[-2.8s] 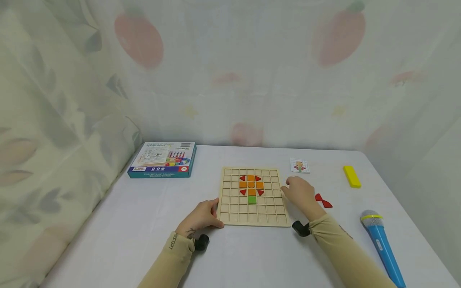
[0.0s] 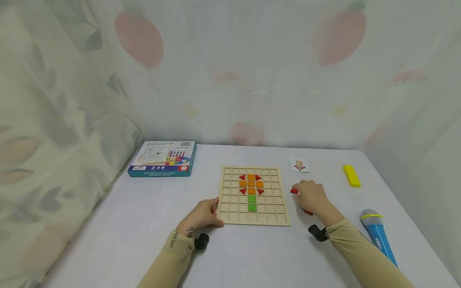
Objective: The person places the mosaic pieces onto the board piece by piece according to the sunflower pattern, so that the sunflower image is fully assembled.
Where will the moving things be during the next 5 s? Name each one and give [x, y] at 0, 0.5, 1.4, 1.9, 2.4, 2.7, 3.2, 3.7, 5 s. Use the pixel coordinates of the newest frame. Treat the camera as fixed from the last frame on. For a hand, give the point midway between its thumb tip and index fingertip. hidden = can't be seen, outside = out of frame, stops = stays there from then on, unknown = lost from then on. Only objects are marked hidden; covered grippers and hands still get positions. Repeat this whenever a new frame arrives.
green square tile: [303, 205] [302, 205] [301, 204] [266, 207] [255, 216] stops
red quarter-circle tile: [294, 190] [294, 190] [294, 190] [294, 190] [294, 190] [294, 190] [294, 190] [294, 190] [261, 199]
right hand: [290, 194] [301, 208] [296, 205] [261, 204] [251, 215] [249, 216] [265, 199] [293, 190] [256, 199]

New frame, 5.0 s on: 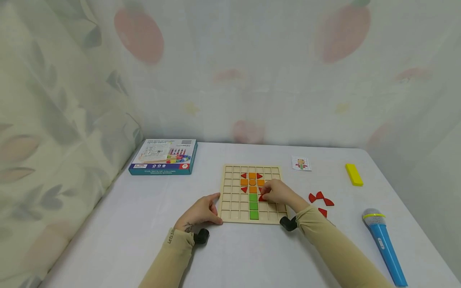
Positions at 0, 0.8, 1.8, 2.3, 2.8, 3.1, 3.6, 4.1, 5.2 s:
red quarter-circle tile: [312, 198] hidden hidden [272, 196] stops
red quarter-circle tile: [320, 195] [320, 195] [320, 195] [320, 195] [320, 195] [320, 195] [316, 194] [313, 193] [262, 206]
right hand: [257, 198] [291, 188] [304, 200] [268, 195] [266, 197] [266, 198] [312, 195] [312, 197] [258, 205]

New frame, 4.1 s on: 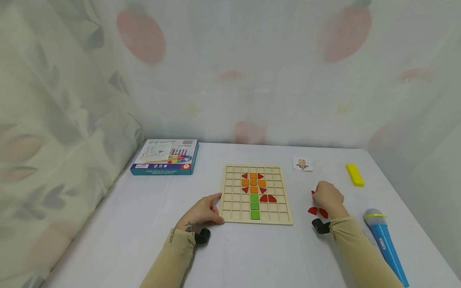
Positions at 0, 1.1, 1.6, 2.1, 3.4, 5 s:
red quarter-circle tile: [314, 193] [263, 206] stops
right hand: [313, 198] [259, 205] [260, 205] [259, 205] [329, 208] [324, 207]

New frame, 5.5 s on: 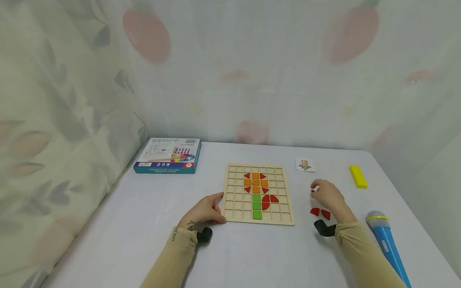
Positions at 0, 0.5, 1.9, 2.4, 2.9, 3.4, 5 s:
red quarter-circle tile: [313, 190] [250, 191] [246, 196] stops
red quarter-circle tile: [315, 211] [315, 211] [315, 211] [315, 211] [314, 210] [262, 187] [239, 197]
right hand: [302, 192] [247, 191] [244, 193] [300, 199] [311, 213] [259, 188] [288, 192]

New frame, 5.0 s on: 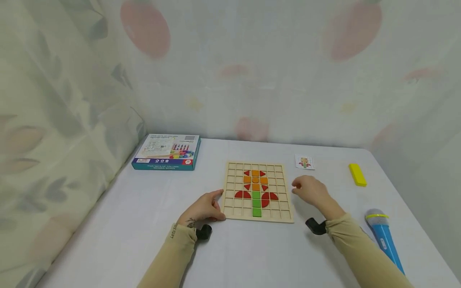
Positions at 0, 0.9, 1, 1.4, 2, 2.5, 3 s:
red quarter-circle tile: hidden [321, 209] [316, 204] [256, 196] [247, 202] [246, 202] hidden
right hand: [288, 190] [319, 214] [311, 209] [253, 201] [245, 207] [244, 206] unknown

